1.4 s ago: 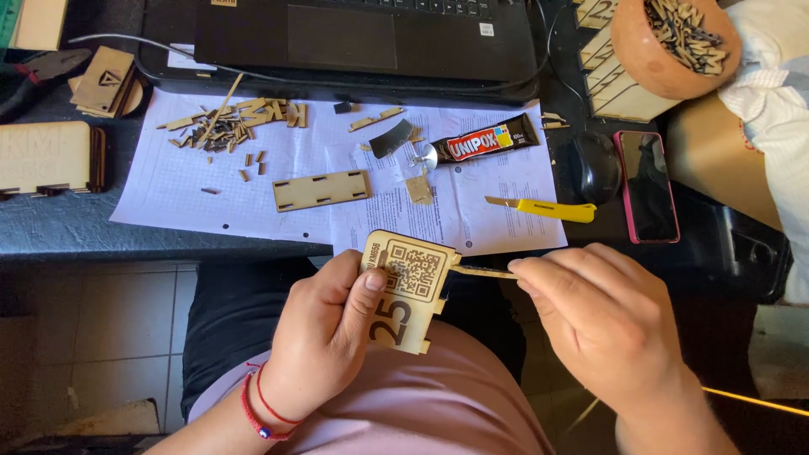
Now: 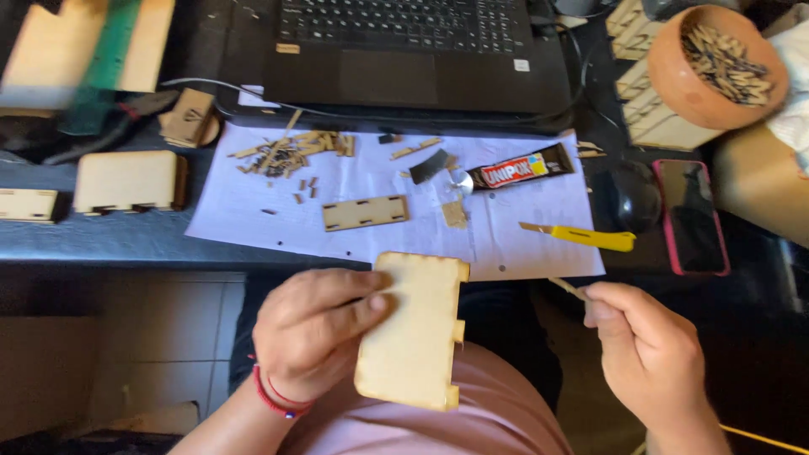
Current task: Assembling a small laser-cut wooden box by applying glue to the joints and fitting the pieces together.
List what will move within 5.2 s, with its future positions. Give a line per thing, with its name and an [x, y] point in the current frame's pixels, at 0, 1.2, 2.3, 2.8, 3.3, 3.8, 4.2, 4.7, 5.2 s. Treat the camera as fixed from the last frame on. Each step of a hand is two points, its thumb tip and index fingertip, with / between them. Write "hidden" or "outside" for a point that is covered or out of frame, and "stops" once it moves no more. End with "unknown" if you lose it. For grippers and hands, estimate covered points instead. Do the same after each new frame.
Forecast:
wooden plaque engraved with 25 and a QR code: [412, 330] [393, 316] [369, 342] [371, 350] [386, 339] [387, 346] stops
thin wooden glue stick: [570, 289] [463, 317] [512, 333] [509, 315] [476, 294] [478, 295] [491, 299] [498, 310] [492, 304]
left hand: [368, 321]/[383, 304] [357, 307]/[359, 306] [339, 327]/[330, 326] [335, 335]/[334, 330] [353, 319]/[350, 317] [353, 326]/[353, 321] [357, 332]/[354, 329] [358, 333]/[354, 325] [363, 324]/[360, 322]
right hand: [605, 302]/[588, 294] [499, 311]/[490, 299] [560, 314]/[549, 303] [559, 321]/[551, 296] [513, 302]/[516, 286] [513, 300]/[512, 285] [529, 303]/[529, 291] [538, 320]/[531, 309] [526, 315]/[527, 303]

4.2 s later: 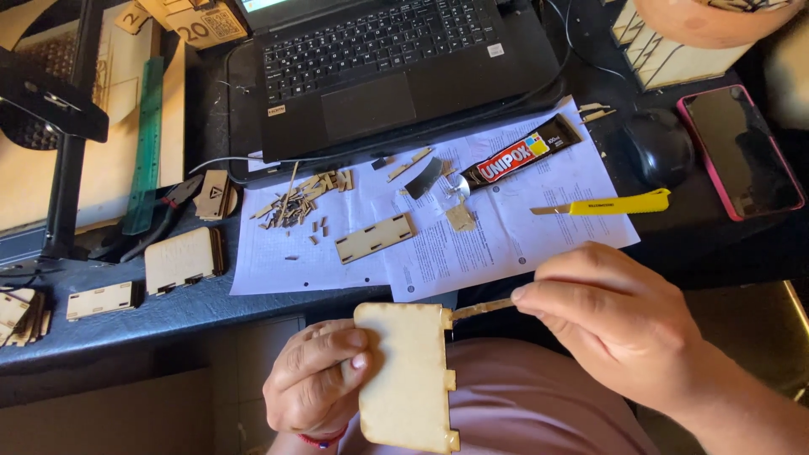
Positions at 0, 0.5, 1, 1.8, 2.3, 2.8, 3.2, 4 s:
wooden plaque engraved with 25 and a QR code: [403, 375] [400, 375] [403, 375] [395, 381] [325, 366] [316, 329] [307, 294] [368, 236]
thin wooden glue stick: [485, 307] [493, 317] [483, 313] [488, 310] [489, 262] [490, 229] [491, 212] hidden
left hand: [368, 361]/[366, 358] [370, 361]/[364, 355] [375, 352]/[370, 351] [362, 388]/[356, 365] [285, 360]/[279, 346] unknown
right hand: [527, 302]/[520, 292] [536, 320]/[527, 310] [521, 318]/[517, 306] [529, 318]/[511, 308] [614, 181]/[596, 171] [597, 203]/[584, 186] [507, 209]/[500, 205] [397, 226]/[379, 229]

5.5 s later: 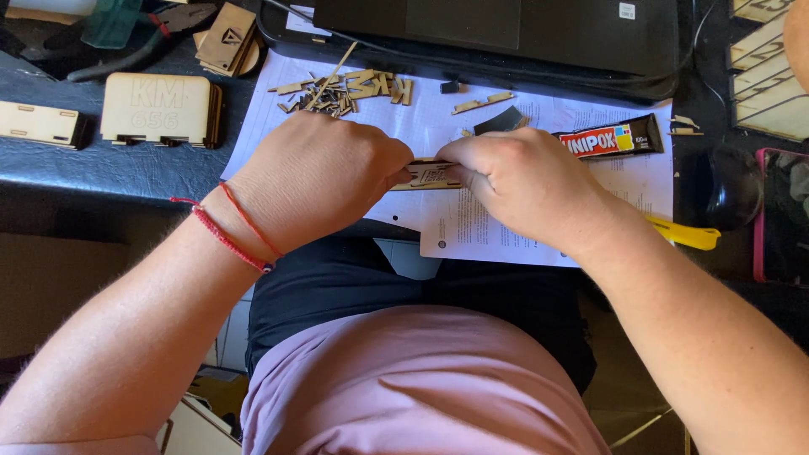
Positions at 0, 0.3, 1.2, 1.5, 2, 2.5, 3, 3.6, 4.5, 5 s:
left hand: [407, 174]/[373, 175] [403, 175]/[371, 175] [378, 178]/[381, 185] [378, 181]/[384, 186] [373, 182]/[386, 189] [384, 178]/[378, 186] [394, 178]/[376, 186] [408, 182]/[385, 178] [417, 181]/[393, 181] [385, 173]/[404, 165]
right hand: [473, 168]/[436, 160] [476, 166]/[437, 165] [482, 173]/[436, 164] [459, 172]/[440, 167] [456, 176]/[434, 163] [474, 176]/[438, 164] [473, 175]/[438, 161] [465, 177]/[438, 164] [645, 111]/[631, 93] [646, 146]/[635, 142]

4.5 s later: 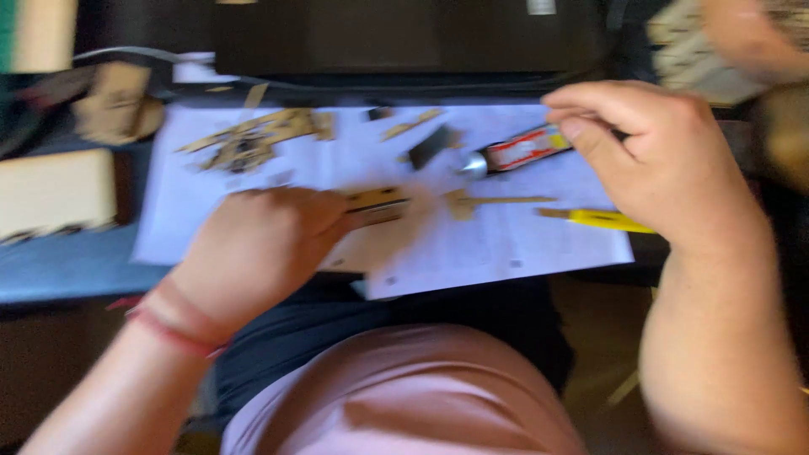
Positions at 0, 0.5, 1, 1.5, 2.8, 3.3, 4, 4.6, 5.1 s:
wooden plaque engraved with 25 and a QR code: [360, 212] [345, 218] [348, 219] [348, 213] [354, 222] stops
notched wooden offcut strip: [412, 124] [412, 124] [392, 130] [467, 220] [387, 335] [425, 307] [429, 315] [450, 298] [436, 237]
left hand: [351, 227]/[328, 229] [311, 232]/[335, 212] [315, 234]/[338, 209] [302, 226]/[331, 201] [356, 336]/[371, 332] [400, 300]/[391, 286] [407, 318]/[397, 307] [412, 300]/[399, 299] [331, 232]/[342, 198]
right hand: [561, 126]/[546, 108] [572, 154]/[562, 151] [415, 115]/[429, 134] [460, 214]/[464, 210] [407, 334]/[405, 319] [448, 317]/[449, 303] [450, 326]/[451, 324] [471, 309]/[466, 301] [460, 244]/[457, 237]

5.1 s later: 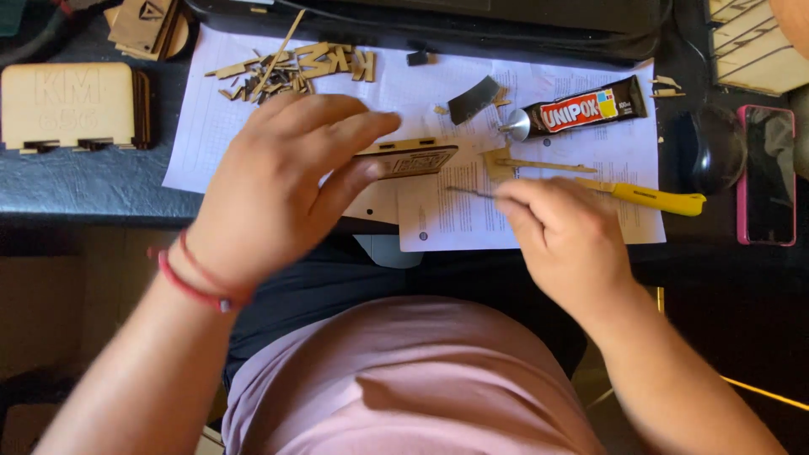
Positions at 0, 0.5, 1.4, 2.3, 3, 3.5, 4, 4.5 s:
slotted wooden base plate: [392, 147] [392, 147] [392, 147] [392, 147] [392, 147] [392, 147] [392, 147] [398, 129]
notched wooden offcut strip: [475, 193] [465, 176] [425, 183] hidden [508, 230] [519, 218] [567, 207] [455, 195]
left hand: [379, 162]/[394, 127] [399, 162]/[412, 145] [401, 166]/[417, 145] [401, 155]/[375, 171] [353, 167]/[363, 124] [354, 202]/[353, 188] [329, 155]/[374, 129] [334, 168]/[372, 145]
right hand: [500, 202]/[498, 193] [488, 181]/[487, 176] [462, 179]/[451, 196] [416, 187]/[408, 204] [546, 249]/[545, 240] [556, 249]/[549, 222] [555, 210]/[546, 204] [474, 175]/[457, 176]

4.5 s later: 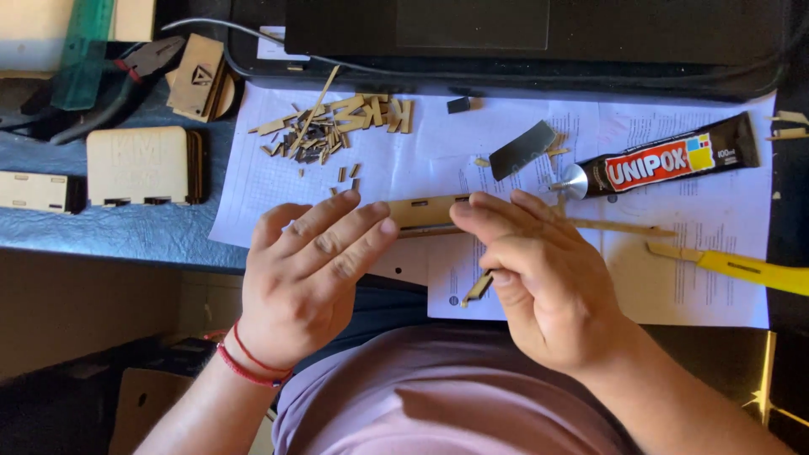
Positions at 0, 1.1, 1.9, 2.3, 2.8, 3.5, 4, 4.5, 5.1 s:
wooden plaque engraved with 25 and a QR code: [420, 230] [371, 163] [433, 358] [435, 361] [414, 436] outside outside outside outside
slotted wooden base plate: [420, 211] [398, 211] [454, 430] [459, 431] outside outside outside outside outside
notched wooden offcut strip: [479, 288] [476, 291] outside outside outside outside outside outside outside
left hand: [351, 250]/[392, 225] [291, 171]/[318, 157] [311, 334]/[384, 280] outside/[324, 271] [419, 453]/[382, 397] outside/[411, 420] outside outside outside
right hand: [502, 272]/[486, 260] [491, 293]/[473, 278] outside outside outside outside outside outside outside

